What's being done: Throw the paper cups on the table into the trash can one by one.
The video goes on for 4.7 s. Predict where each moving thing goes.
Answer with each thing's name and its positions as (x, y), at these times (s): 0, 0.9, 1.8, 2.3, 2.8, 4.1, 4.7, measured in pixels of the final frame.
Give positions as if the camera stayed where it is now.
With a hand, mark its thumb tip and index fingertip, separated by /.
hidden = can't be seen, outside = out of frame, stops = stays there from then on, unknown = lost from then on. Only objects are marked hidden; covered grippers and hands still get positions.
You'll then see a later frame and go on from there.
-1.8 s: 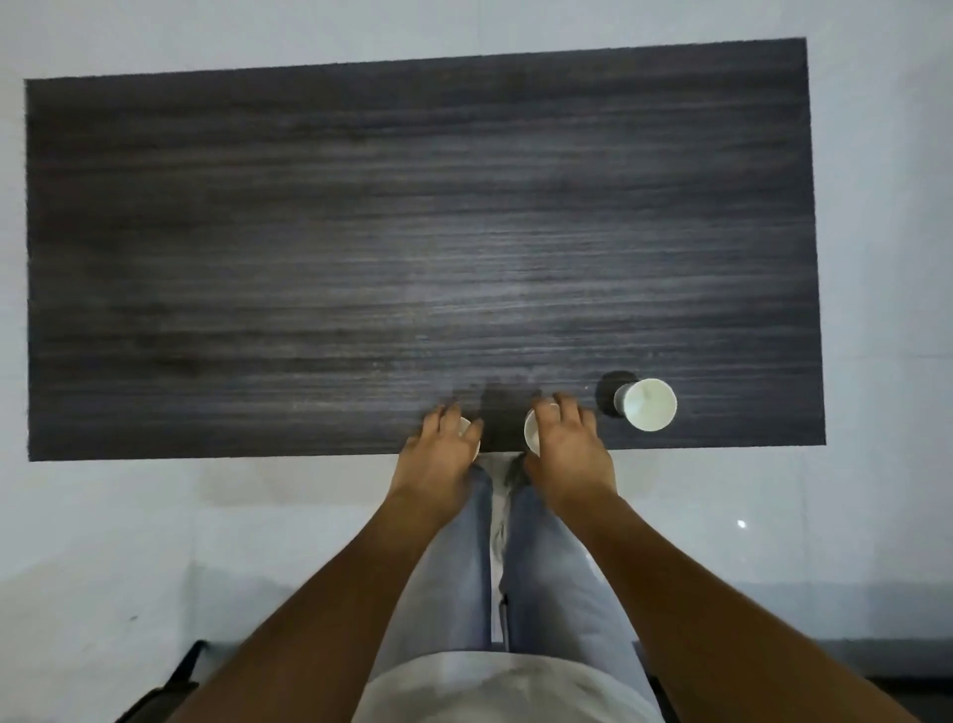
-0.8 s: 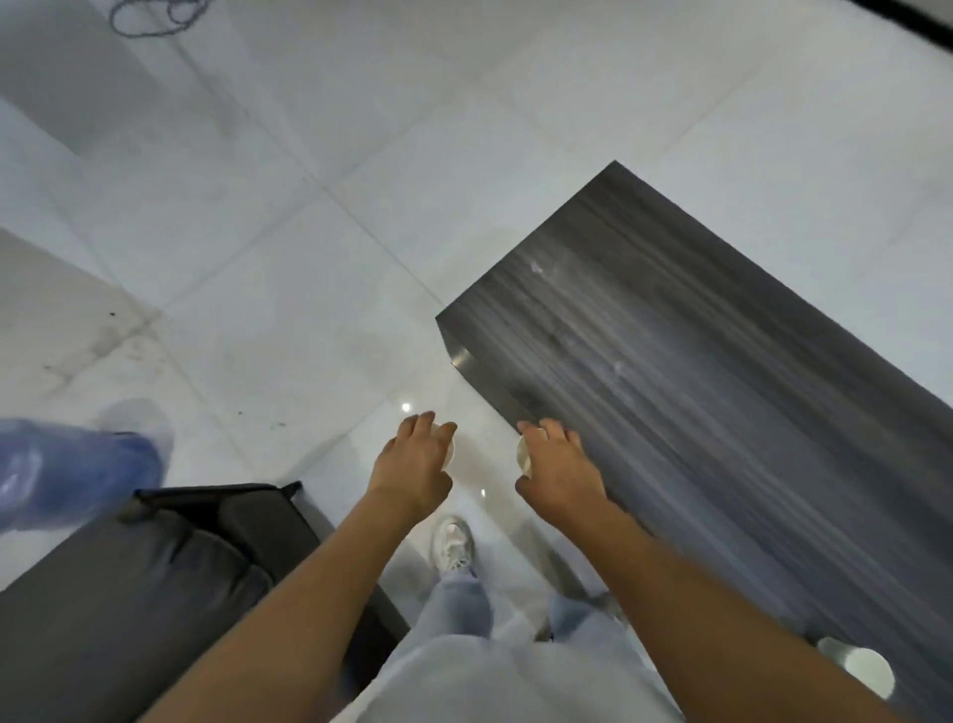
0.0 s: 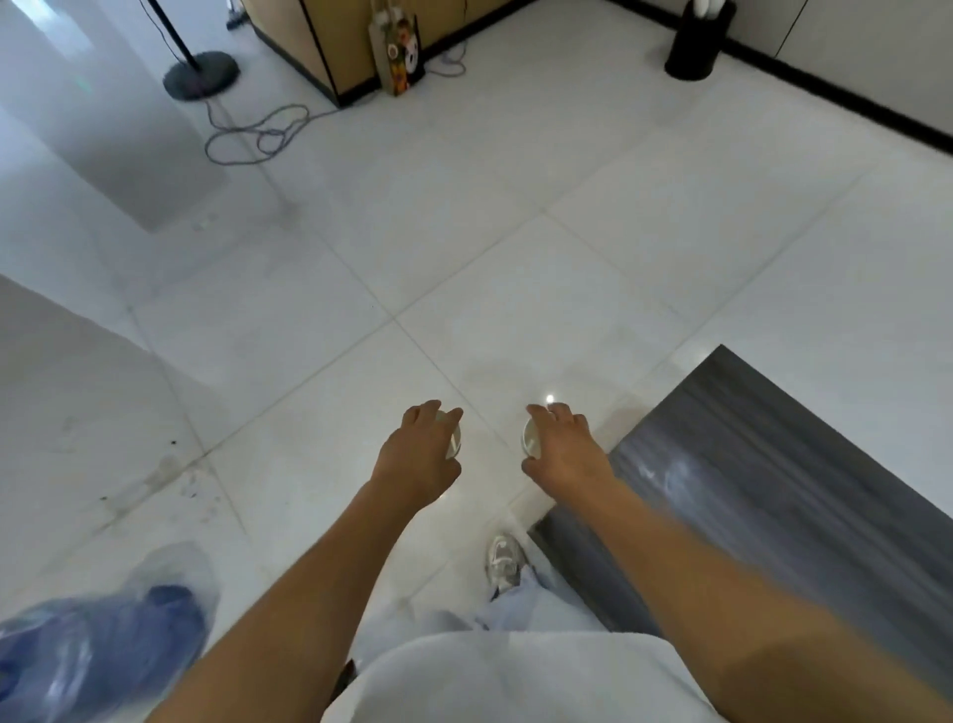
white paper cup: (445, 437) (505, 109) outside outside outside outside outside
white paper cup: (539, 437) (560, 115) outside outside outside outside outside
left hand: (452, 456)/(456, 401) (505, 117)/(521, 94) outside outside outside outside outside
right hand: (528, 456)/(531, 402) (550, 148)/(568, 125) outside outside outside outside outside

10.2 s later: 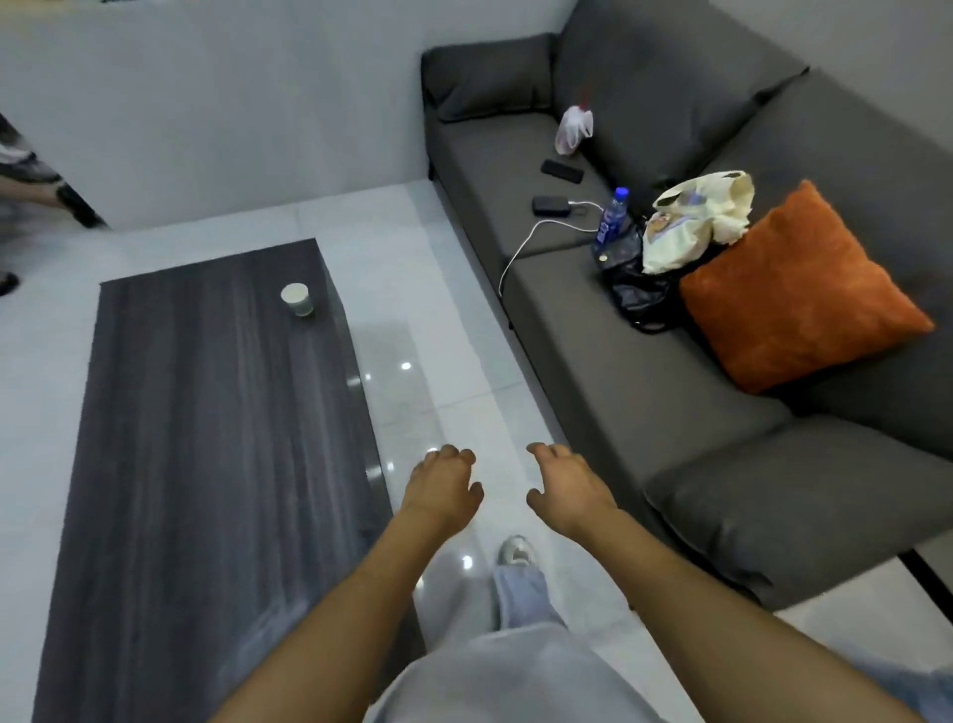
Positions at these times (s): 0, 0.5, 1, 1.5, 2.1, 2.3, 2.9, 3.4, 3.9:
white paper cup: (298, 300) (298, 300) (298, 300) (298, 300) (297, 300) (298, 309) (263, 316) (309, 396) (444, 594)
left hand: (478, 478)/(469, 451) (418, 316)/(407, 308) (297, 244)/(288, 248) (249, 263)/(239, 274) (272, 330)/(264, 340) (274, 340)/(266, 350) (265, 325)/(253, 342) (354, 397)/(347, 426) (514, 615)/(511, 656)
right hand: (533, 484)/(532, 438) (463, 304)/(453, 281) (340, 226)/(332, 213) (286, 243)/(277, 239) (295, 304)/(278, 295) (297, 308)/(277, 305) (271, 304)/(239, 319) (318, 378)/(291, 413) (464, 570)/(444, 630)

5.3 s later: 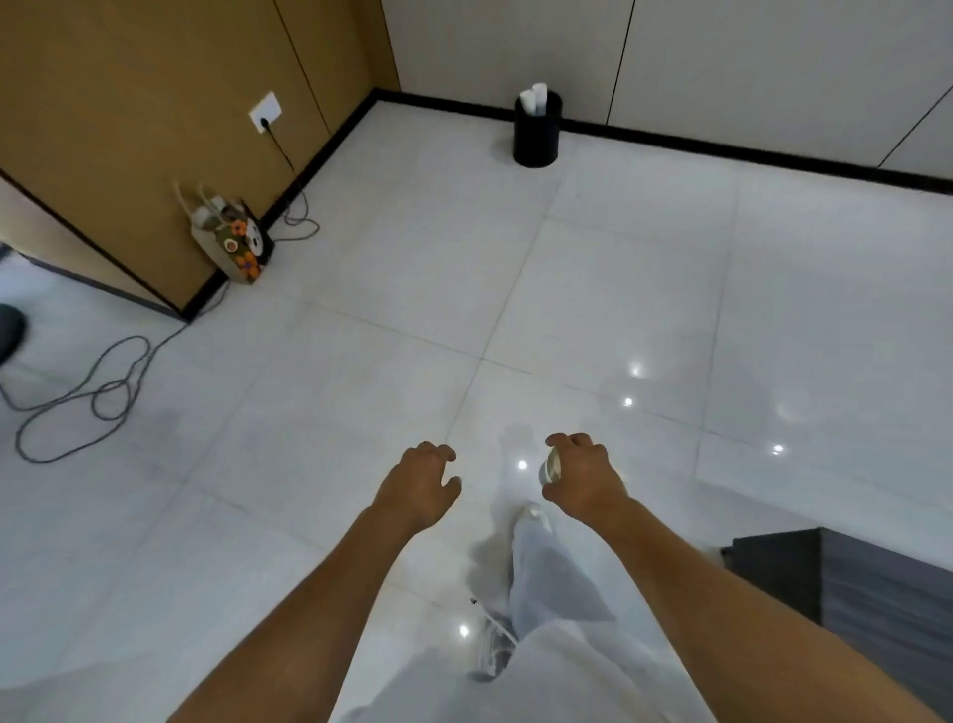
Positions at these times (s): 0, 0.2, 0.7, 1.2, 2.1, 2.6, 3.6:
white paper cup: (554, 468) (544, 376) (531, 200) (513, 87) outside outside (528, 94)
left hand: (458, 471)/(451, 449) (461, 374)/(456, 360) (473, 198)/(469, 196) (463, 71)/(462, 73) outside outside (504, 84)/(504, 87)
right hand: (549, 487)/(549, 440) (539, 394)/(541, 357) (527, 212)/(529, 190) (508, 96)/(513, 83) (522, 4)/outside outside (523, 102)/(528, 92)

